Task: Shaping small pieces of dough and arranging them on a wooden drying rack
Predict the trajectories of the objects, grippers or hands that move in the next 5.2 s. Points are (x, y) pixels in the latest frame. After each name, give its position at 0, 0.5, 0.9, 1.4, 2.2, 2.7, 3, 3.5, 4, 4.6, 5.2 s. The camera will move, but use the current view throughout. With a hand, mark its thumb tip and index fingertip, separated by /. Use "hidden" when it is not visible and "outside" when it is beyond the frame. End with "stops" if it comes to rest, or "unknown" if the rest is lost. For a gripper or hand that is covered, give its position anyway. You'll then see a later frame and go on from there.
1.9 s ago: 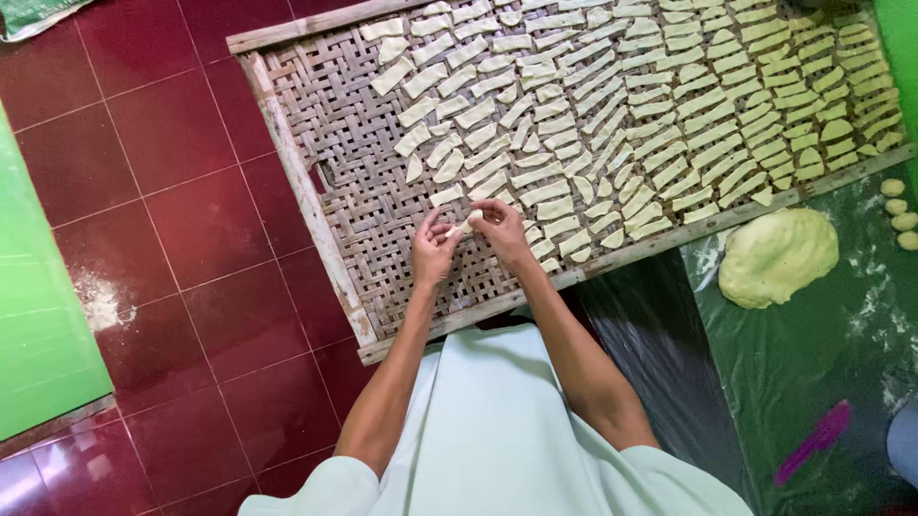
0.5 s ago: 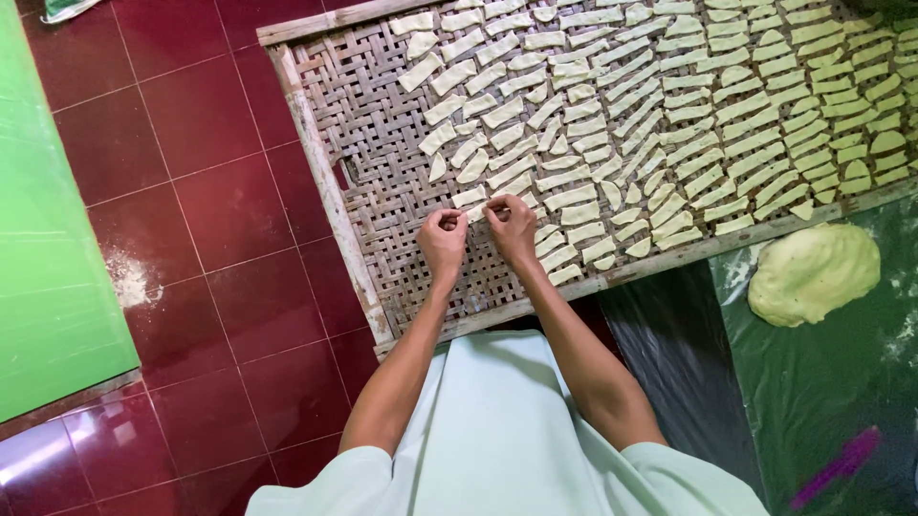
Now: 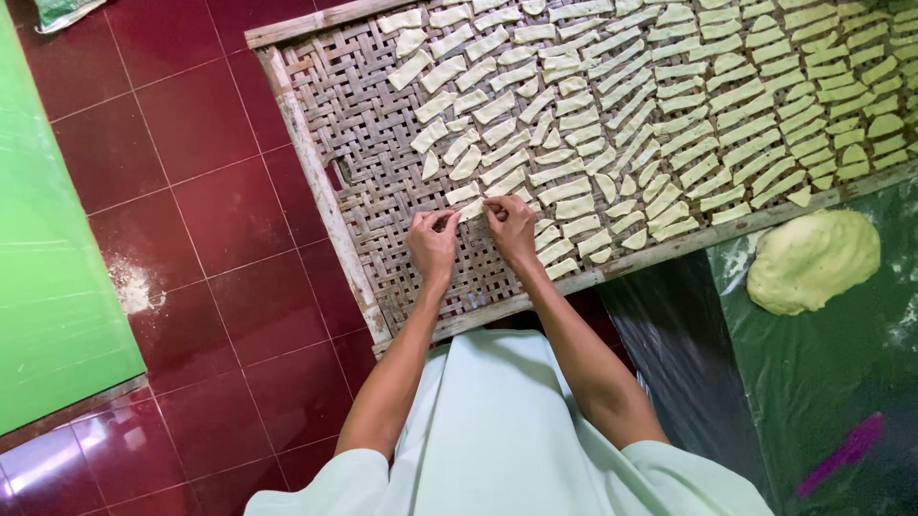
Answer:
flat dough strip: (470, 209) (446, 205) (446, 205) (446, 205) hidden hidden hidden hidden hidden hidden hidden
small piece of dough: outside outside outside outside outside outside outside (907, 349) (908, 457) (884, 504) (886, 515)
left hand: (456, 216)/(450, 217) (465, 237)/(465, 232) (608, 307)/(610, 302) (736, 369)/(724, 361) (910, 314)/outside (895, 315)/outside (898, 314)/outside (890, 326)/outside outside outside outside
right hand: (485, 209)/(484, 204) (532, 220)/(532, 215) (655, 340)/(659, 336) (718, 367)/(718, 362) (861, 343)/(864, 334) outside outside outside outside outside outside

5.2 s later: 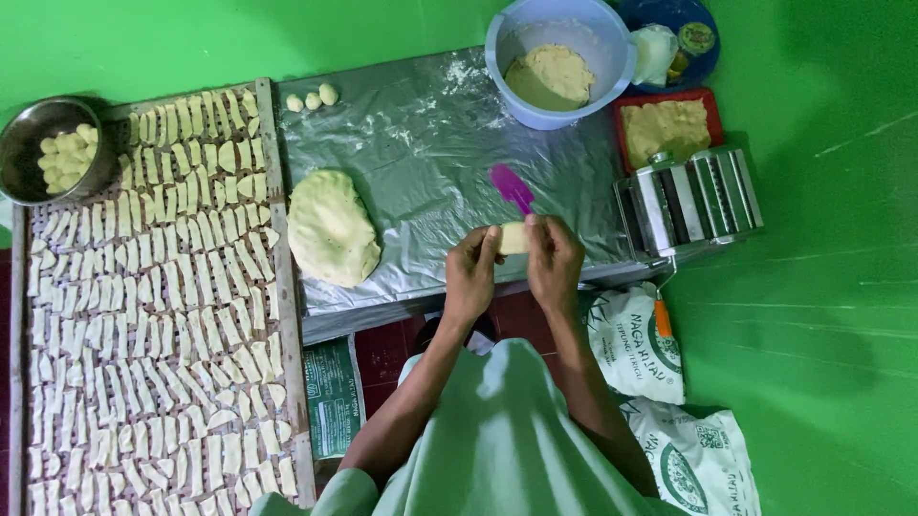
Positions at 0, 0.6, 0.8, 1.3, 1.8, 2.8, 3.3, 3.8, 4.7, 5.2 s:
left hand: (492, 231)/(506, 233) (511, 240)/(507, 236) (500, 233)/(507, 234) (513, 236)/(508, 225) (511, 238)/(502, 233) (485, 228)/(502, 238) (512, 252)/(505, 236) (519, 259)/(499, 238) (528, 259)/(506, 240) (510, 245)/(503, 242)
right hand: (534, 218)/(526, 229) (540, 215)/(527, 239) (535, 217)/(525, 236) (534, 221)/(522, 226) (525, 233)/(515, 215) (507, 269)/(508, 228) (508, 274)/(511, 236) (501, 274)/(500, 239) (532, 257)/(512, 240) (510, 274)/(508, 231)

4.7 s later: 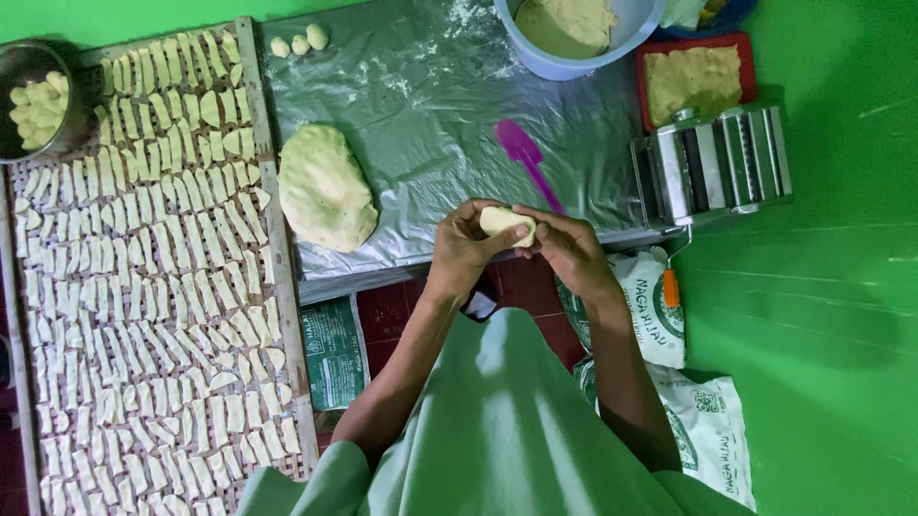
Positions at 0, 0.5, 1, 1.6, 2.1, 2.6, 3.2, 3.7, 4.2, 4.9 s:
small piece of dough: (508, 225) (511, 228) (518, 241) (519, 244) (522, 248) (521, 251) (533, 233) (594, 205) (660, 180) (656, 179)
left hand: (534, 233)/(511, 210) (515, 218)/(508, 213) (531, 232)/(516, 212) (532, 249)/(516, 223) (530, 244)/(514, 221) (533, 245)/(511, 217) (556, 233)/(542, 206) (616, 191)/(607, 179) (656, 143)/(671, 133) (656, 155)/(668, 157)
right hand: (540, 229)/(520, 209) (515, 248)/(514, 201) (506, 264)/(508, 217) (509, 263)/(509, 223) (507, 268)/(505, 218) (507, 263)/(504, 225) (536, 250)/(544, 206) (627, 193)/(630, 197) (677, 162)/(688, 162) (687, 156)/(696, 154)

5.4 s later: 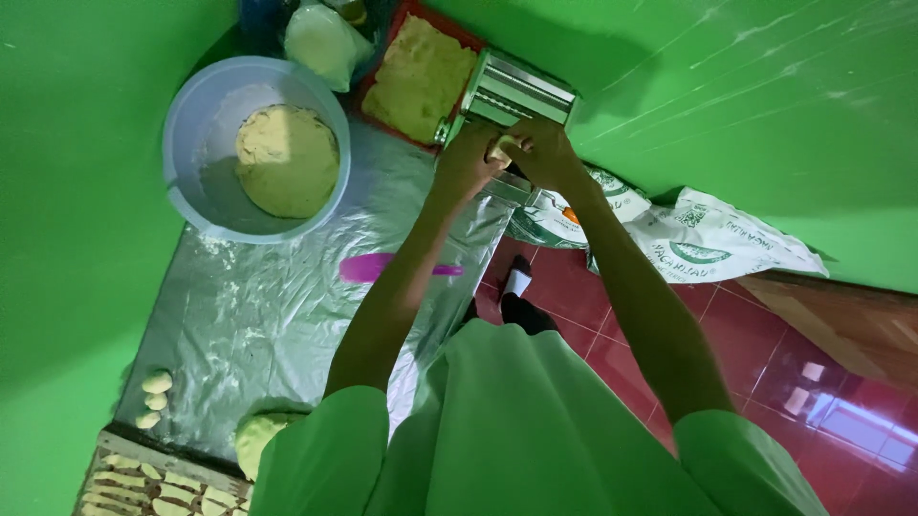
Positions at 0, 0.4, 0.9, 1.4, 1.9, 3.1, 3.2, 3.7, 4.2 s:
small piece of dough: (503, 149) (501, 148) (498, 153) (497, 153) (485, 159) stops
pasta machine crank with orange handle: (571, 215) (576, 215) (583, 215) (571, 262) (607, 258) (578, 231) (565, 248) (595, 251) (614, 182)
left hand: (499, 164)/(497, 139) (505, 162)/(507, 134) (501, 157)/(506, 139) (502, 157)/(507, 141) (484, 158)/(482, 138) (471, 147)/(485, 148) (459, 150)/(477, 144) (452, 168)/(457, 161) (456, 172)/(459, 170)
right hand: (507, 148)/(506, 136) (508, 152)/(509, 128) (580, 211)/(590, 194) (546, 267)/(563, 246) (589, 264)/(598, 253) (566, 225)/(575, 227) (549, 244)/(561, 248) (567, 251)/(570, 245) (592, 175)/(602, 176)

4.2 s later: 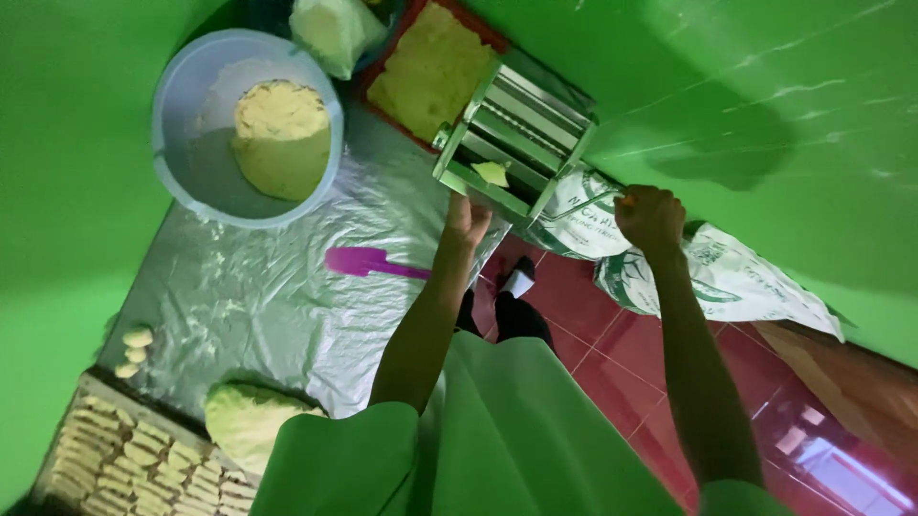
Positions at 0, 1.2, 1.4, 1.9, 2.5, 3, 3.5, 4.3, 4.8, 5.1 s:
small piece of dough: (492, 173) (486, 187) (484, 190) (476, 197) (482, 204) (488, 202) (495, 211) (491, 218) (477, 251) (457, 280)
pasta machine crank with orange handle: (641, 209) (613, 275) (638, 243) (621, 197) (563, 272) (651, 239) (651, 184) (634, 254) (674, 191) (649, 169)
left hand: (473, 175)/(477, 173) (469, 185)/(467, 180) (466, 186)/(466, 181) (456, 191)/(461, 189) (464, 197)/(467, 199) (469, 202)/(470, 204) (478, 210)/(475, 206) (474, 219)/(470, 213) (460, 248)/(457, 240) (436, 275)/(445, 264)
right hand: (617, 200)/(629, 200) (588, 274)/(596, 280) (613, 240)/(619, 240) (599, 189)/(608, 198) (540, 274)/(550, 271) (625, 242)/(645, 252) (628, 175)/(643, 188) (614, 259)/(628, 271) (641, 205)/(671, 198) (590, 227)/(581, 232)

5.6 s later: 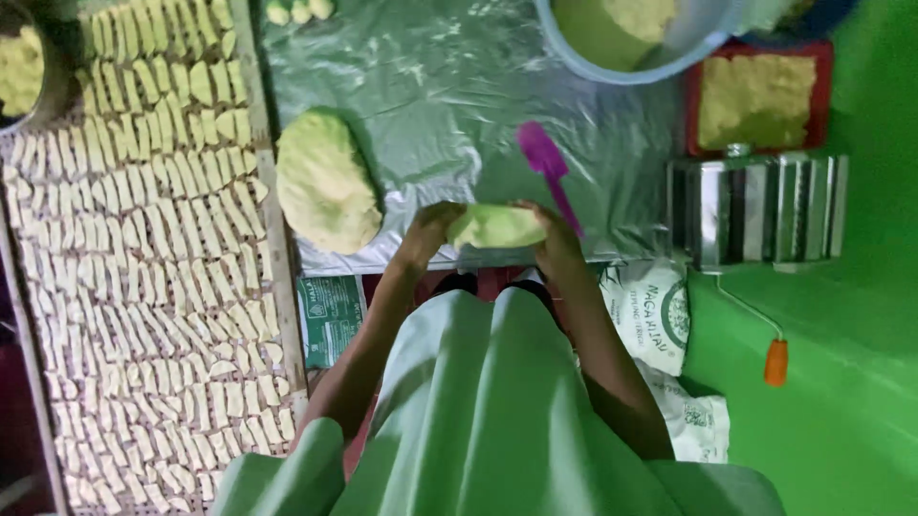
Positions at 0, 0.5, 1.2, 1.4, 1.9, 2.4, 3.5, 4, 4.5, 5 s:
small piece of dough: (496, 226) (453, 183) (455, 183) (465, 184) (457, 182) stops
purple plastic spatula: (548, 171) (548, 171) (549, 173) (537, 176) (512, 175) (512, 166) (524, 162) (513, 165) (501, 178) (499, 169)
left hand: (460, 212)/(470, 211) (418, 190)/(418, 184) (476, 193)/(479, 174) (498, 185)/(494, 156) (509, 181)/(496, 146) (509, 184)/(498, 149) (493, 188)/(489, 160) (497, 186)/(489, 156) (498, 186)/(489, 152) (498, 181)/(488, 147)
right hand: (528, 208)/(516, 196) (491, 154)/(488, 150) (547, 202)/(549, 188) (535, 209)/(537, 206) (517, 210)/(521, 196) (511, 196)/(515, 195) (523, 190)/(527, 196) (517, 194)/(520, 197) (503, 206)/(506, 210) (500, 197)/(504, 198)

